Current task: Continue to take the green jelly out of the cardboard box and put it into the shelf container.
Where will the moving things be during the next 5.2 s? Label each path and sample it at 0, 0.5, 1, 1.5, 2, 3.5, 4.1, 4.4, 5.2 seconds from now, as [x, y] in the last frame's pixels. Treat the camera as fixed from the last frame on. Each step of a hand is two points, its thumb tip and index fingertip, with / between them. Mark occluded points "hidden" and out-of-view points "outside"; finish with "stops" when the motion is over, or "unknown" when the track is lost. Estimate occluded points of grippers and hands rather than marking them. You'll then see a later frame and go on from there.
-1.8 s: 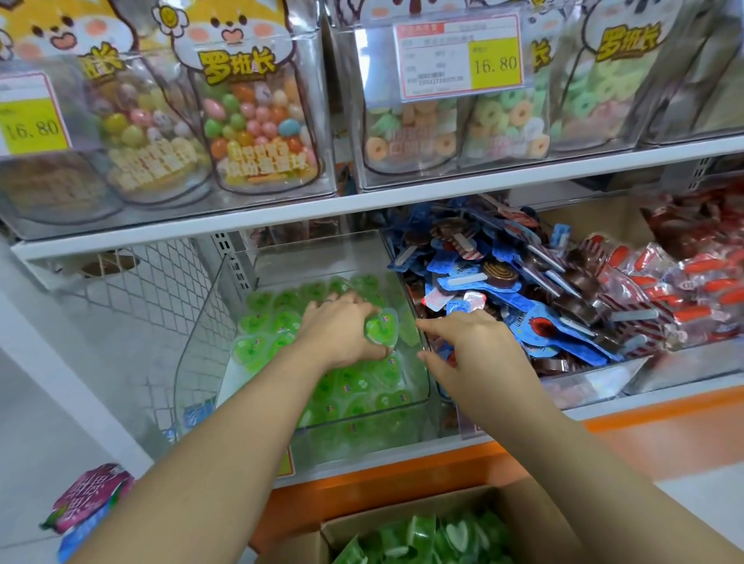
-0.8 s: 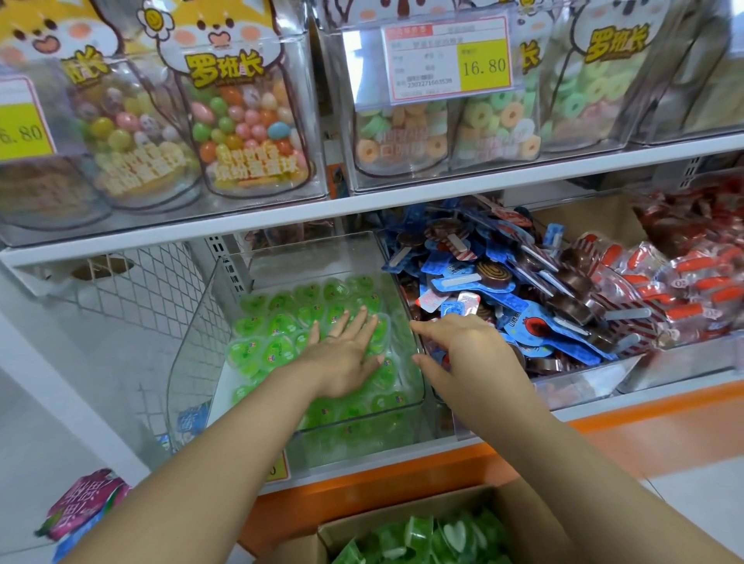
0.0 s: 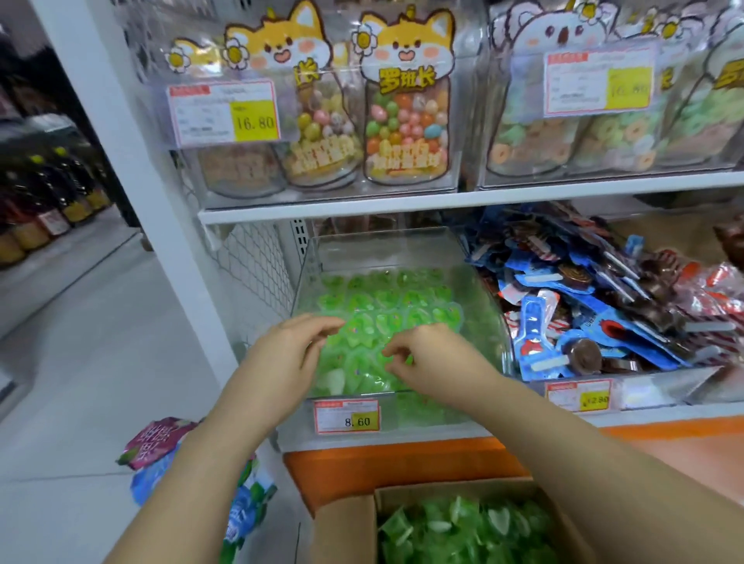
green jelly cup: [334, 380] [326, 379] [330, 311] [319, 313] [321, 349] hidden hidden hidden hidden
green jelly cup: hidden hidden hidden hidden hidden [359, 322] [356, 325] [366, 352] [359, 353]
left hand: [318, 338]/[344, 319] [298, 330]/[315, 309] [325, 309]/[328, 289] [294, 305]/[304, 294] [287, 324]/[300, 301] [349, 315]/[349, 289] [338, 298]/[356, 288] [313, 340]/[338, 327] [361, 355]/[377, 343]
right hand: [385, 354]/[377, 347] [324, 389]/[329, 362] [346, 297]/[335, 315] [340, 305]/[343, 307] [341, 341]/[338, 352] [367, 310]/[364, 306] [364, 326]/[371, 322] [381, 351]/[380, 352] [404, 363]/[402, 363]

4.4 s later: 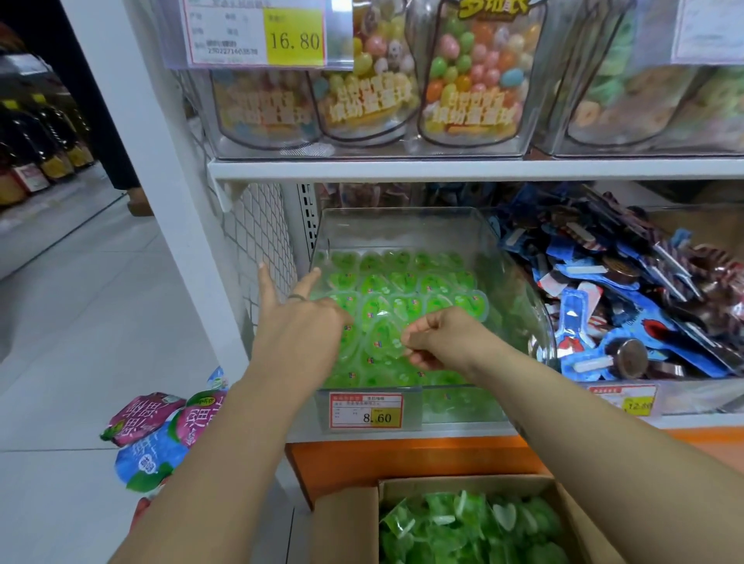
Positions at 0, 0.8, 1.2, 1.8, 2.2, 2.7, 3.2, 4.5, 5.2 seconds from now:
handful of green jelly cups: hidden hidden [484, 542] [479, 529] [478, 529] [476, 531] [467, 529] [479, 532] [519, 393]
left hand: [329, 324]/[357, 312] [390, 345]/[408, 333] [454, 534]/[454, 484] [475, 549]/[452, 483] [466, 549]/[457, 486] [459, 556]/[456, 484] [454, 546]/[453, 495] [468, 562]/[478, 497] [506, 429]/[555, 333]
right hand: [402, 341]/[404, 342] [444, 359]/[446, 360] outside/[523, 519] [485, 558]/[494, 493] [485, 554]/[494, 484] [490, 563]/[481, 491] [486, 555]/[482, 508] outside/[490, 516] [532, 458]/[509, 363]

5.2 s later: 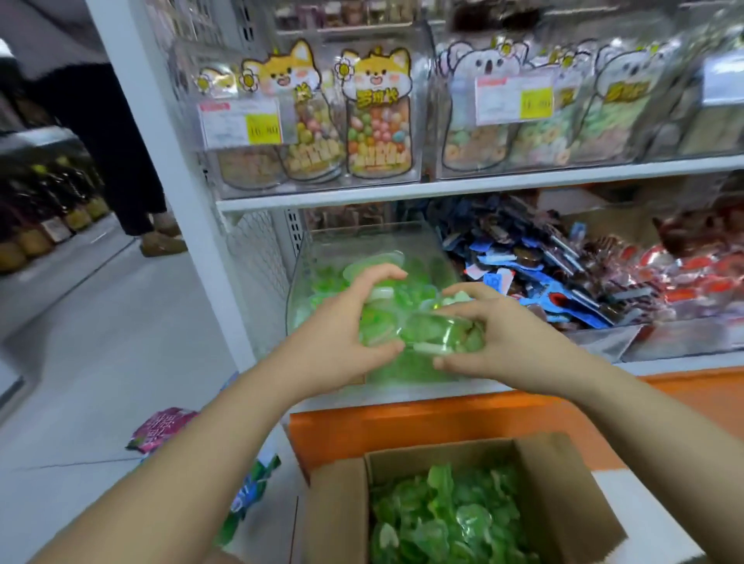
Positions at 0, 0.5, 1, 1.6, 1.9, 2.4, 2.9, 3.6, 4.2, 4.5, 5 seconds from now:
handful of green jelly cups: [413, 320] [378, 269] [372, 269] [373, 262] [344, 257] stops
green jelly cup: hidden hidden hidden hidden [368, 267] [343, 246] [362, 272] [380, 277] [369, 316] stops
left hand: [406, 342]/[417, 274] [369, 279]/[371, 245] [364, 287]/[371, 250] [372, 273]/[371, 233] [369, 265]/[369, 245] [342, 253]/[338, 239] [357, 282]/[359, 284] [355, 287]/[361, 288] [343, 330]/[349, 334] [342, 330]/[354, 330] [355, 318]/[365, 305]
right hand: [429, 364]/[419, 310] [380, 293]/[380, 270] [372, 282]/[374, 258] [370, 273]/[369, 244] [374, 297]/[364, 258] [382, 256]/[378, 229] [373, 262]/[368, 257] [397, 287]/[393, 278] [389, 318]/[391, 302] [384, 317]/[392, 305] [394, 286]/[397, 259]

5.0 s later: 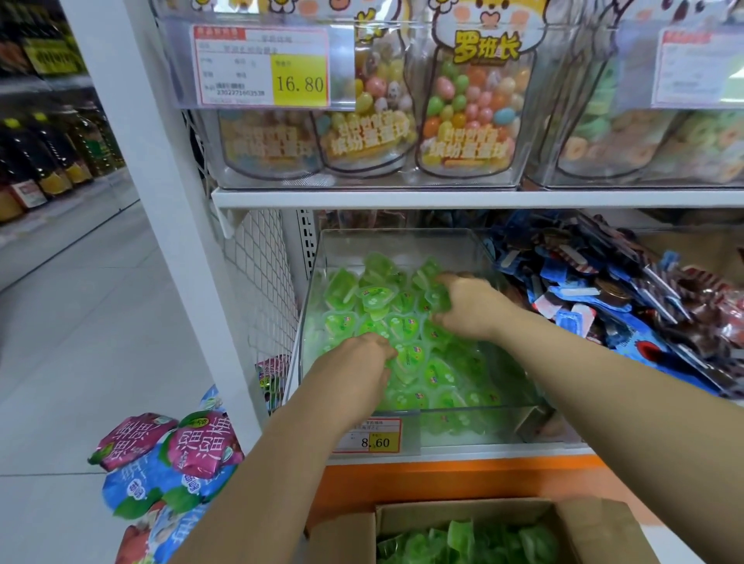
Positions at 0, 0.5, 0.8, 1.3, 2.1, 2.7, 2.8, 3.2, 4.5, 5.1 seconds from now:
green jelly cup: [436, 294] [436, 326] [445, 335] [454, 306] [443, 359] [437, 358] [437, 358] [436, 359] [455, 365] [455, 365]
green jelly cup: hidden hidden hidden hidden hidden hidden hidden hidden [354, 285] [479, 295]
left hand: [387, 359]/[398, 339] [405, 305]/[412, 297] [435, 318]/[433, 312] [442, 317]/[437, 316] [406, 361]/[422, 351] [399, 360]/[424, 351] [390, 364]/[424, 348] [385, 363]/[422, 345] [388, 292]/[358, 286] [450, 293]/[450, 273]
right hand: [433, 315]/[436, 278] [434, 351]/[411, 289] [449, 357]/[418, 291] [467, 314]/[461, 290] [462, 365]/[466, 363] [438, 355]/[428, 319] [438, 355]/[428, 319] [440, 356]/[430, 328] [525, 325]/[518, 300] [512, 308]/[509, 270]

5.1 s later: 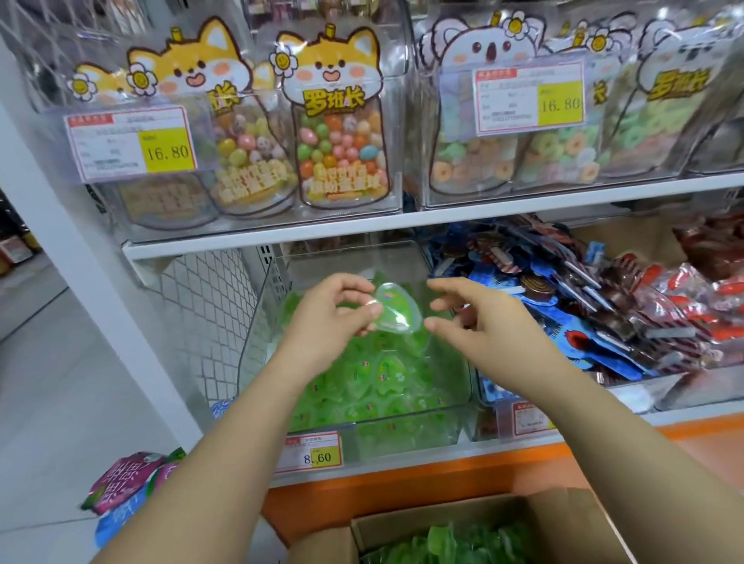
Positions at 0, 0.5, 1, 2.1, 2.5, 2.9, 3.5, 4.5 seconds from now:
green jelly cup: [395, 308] [418, 324] [414, 327] [428, 361] stops
green jelly cup: hidden hidden hidden [385, 285] [385, 285] [394, 294] [412, 313] [437, 383]
left hand: [376, 308]/[371, 290] [441, 354]/[421, 286] [435, 357]/[421, 292] [439, 381]/[433, 335] [407, 308]/[398, 279] [393, 287]/[384, 277] [407, 322]/[404, 298] [432, 376]/[423, 367]
right hand: [424, 318]/[422, 281] [430, 321]/[433, 315] [422, 331]/[427, 319] [451, 344]/[447, 310] [452, 337]/[445, 311] [454, 329]/[445, 314] [431, 322]/[431, 292] [457, 335]/[457, 332]

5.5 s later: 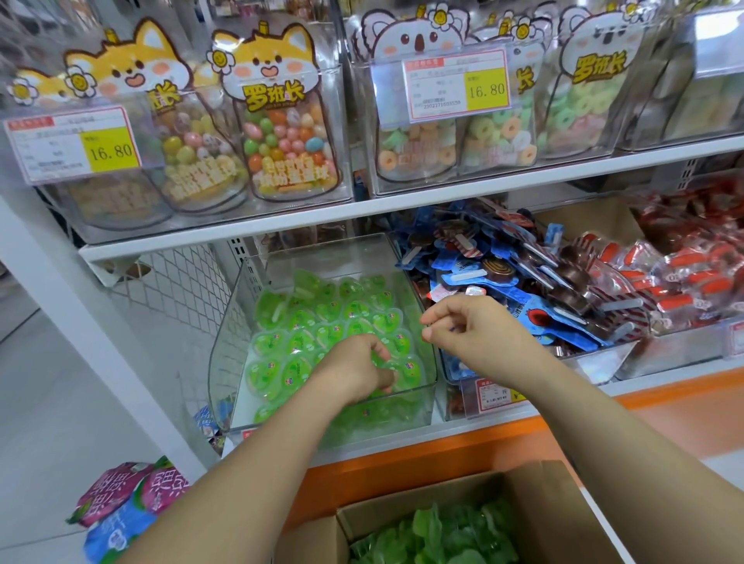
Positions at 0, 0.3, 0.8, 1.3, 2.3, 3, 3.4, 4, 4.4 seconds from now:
green jelly cup: [271, 308] [271, 308] [270, 303] [268, 296] [347, 356] [363, 386] [372, 387] stops
left hand: [397, 371]/[388, 358] [396, 359]/[385, 349] [242, 324]/[251, 312] [225, 330]/[233, 315] [330, 347]/[330, 355] [339, 387]/[343, 398] [353, 384]/[351, 395] [252, 327]/[258, 322] [241, 322]/[246, 317]
right hand: [422, 326]/[418, 323] [417, 321]/[411, 321] [283, 317]/[275, 282] [268, 309]/[273, 284] [360, 348]/[358, 346] [444, 378]/[402, 370] [441, 391]/[404, 380] [325, 302]/[328, 289] [299, 290]/[303, 271]

